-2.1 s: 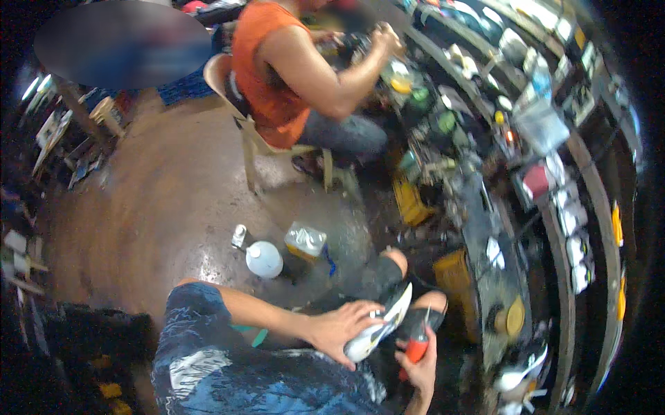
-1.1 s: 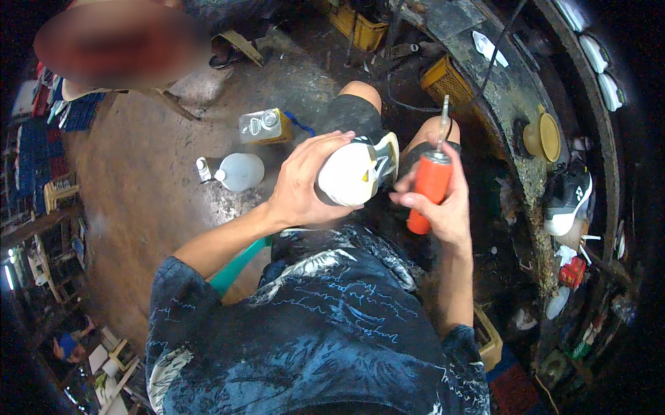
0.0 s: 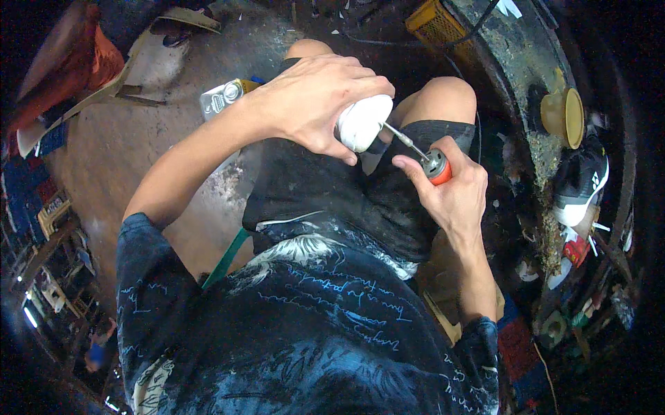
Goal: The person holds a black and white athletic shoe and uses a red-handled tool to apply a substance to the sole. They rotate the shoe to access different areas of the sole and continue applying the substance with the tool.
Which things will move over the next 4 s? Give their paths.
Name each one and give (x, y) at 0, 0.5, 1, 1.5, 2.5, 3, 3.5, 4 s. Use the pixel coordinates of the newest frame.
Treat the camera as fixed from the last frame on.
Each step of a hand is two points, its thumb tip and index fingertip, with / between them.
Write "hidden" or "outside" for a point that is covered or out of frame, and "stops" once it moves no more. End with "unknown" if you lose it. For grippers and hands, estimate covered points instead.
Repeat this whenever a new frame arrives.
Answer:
left hand: (343, 144)/(386, 92) (341, 139)/(373, 95) (346, 136)/(374, 94) (345, 135)/(373, 97) (346, 139)/(374, 104) (348, 137)/(378, 111) stops

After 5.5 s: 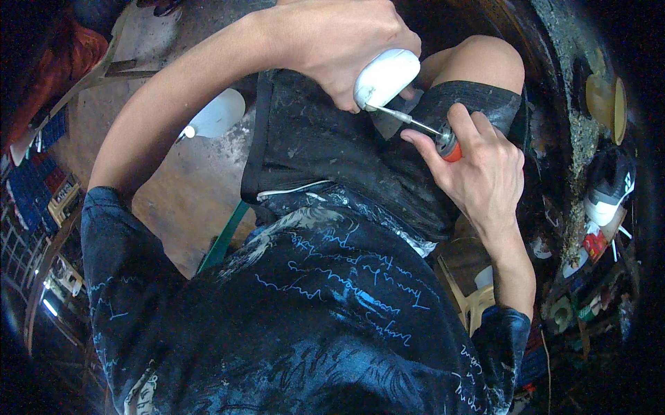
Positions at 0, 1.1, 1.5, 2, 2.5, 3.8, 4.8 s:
black and white athletic shoe: (386, 80) (388, 75) (385, 71) (362, 30) (287, 31) (309, 102) (309, 93)
red-handled rotary tool: (448, 143) (459, 129) (456, 132) (466, 134) (479, 126) (467, 100) (442, 136)
left hand: (353, 98)/(398, 68) (355, 97)/(390, 64) (352, 99)/(390, 59) (366, 72)/outside (287, 98)/outside (366, 54)/(330, 9) (391, 29)/(334, 21)
right hand: (408, 135)/(455, 129) (412, 121)/(459, 117) (409, 127)/(457, 116) (413, 120)/(463, 118) (435, 109)/(469, 116) (422, 87)/(451, 99) (393, 121)/(432, 130)

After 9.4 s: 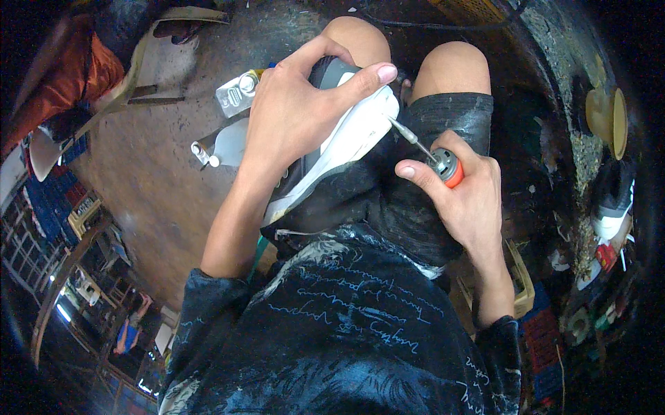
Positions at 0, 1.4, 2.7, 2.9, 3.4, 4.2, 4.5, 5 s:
red-handled rotary tool: (446, 166) (444, 173) (442, 177) (442, 178) (444, 173) (447, 172) (441, 179) (449, 169)
right hand: (392, 165)/(440, 173) (392, 173)/(436, 168) (389, 175)/(437, 172) (390, 175)/(438, 174) (391, 173)/(436, 170) (395, 169)/(443, 174) (390, 179)/(437, 172) (397, 167)/(439, 168)

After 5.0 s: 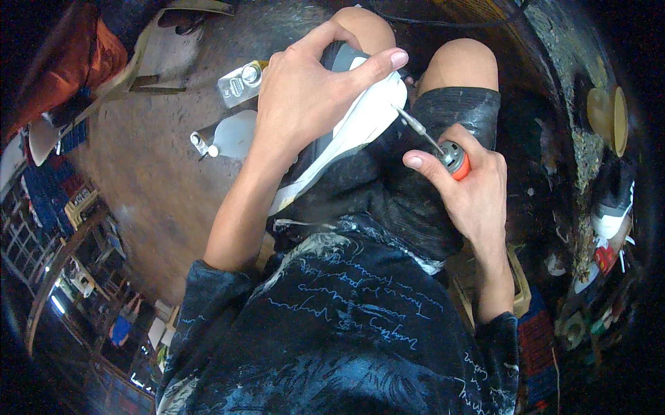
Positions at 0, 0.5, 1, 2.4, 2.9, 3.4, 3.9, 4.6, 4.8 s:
red-handled rotary tool: (453, 160) (444, 170) (444, 172) (444, 172) (445, 170) (454, 166) (447, 173) stops
left hand: (399, 65)/(350, 57) (403, 65)/(352, 53) (401, 64)/(351, 55) (393, 47)/(352, 52) (395, 48)/(350, 51) (394, 48)/(352, 55) (401, 44)/(357, 47) (408, 44)/(357, 46) (414, 52)/(370, 44)
right hand: (401, 155)/(443, 160) (392, 169)/(441, 169) (393, 171)/(440, 168) (398, 168)/(439, 159) (395, 168)/(442, 164) (401, 162)/(445, 165) (396, 171)/(442, 165) (399, 168)/(440, 161) (400, 173)/(444, 171)

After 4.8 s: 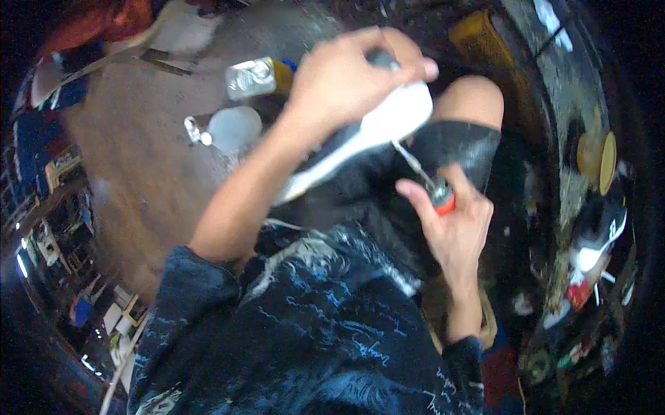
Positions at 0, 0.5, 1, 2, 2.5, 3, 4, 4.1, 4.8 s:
black and white athletic shoe: (355, 135) (340, 133) (380, 160) (471, 227) (471, 227) (471, 227) (412, 142) (412, 134) (394, 120)
red-handled rotary tool: (442, 196) (464, 175) (501, 195) (438, 191) (407, 204) (498, 202) (460, 184) stops
left hand: (435, 78)/(393, 63) (426, 68)/(388, 59) (439, 80)/(404, 75) (448, 55)/(456, 57) outside (353, 31)/outside (431, 77)/(397, 69) (435, 76)/(396, 66) (429, 76)/(386, 62)
right hand: (399, 187)/(439, 192) (430, 172)/(450, 178) (468, 224)/(529, 132) (402, 208)/(469, 140) (390, 219)/(439, 149) (450, 210)/(526, 155) (422, 169)/(455, 182) (423, 167)/(457, 179) (419, 166)/(458, 175)

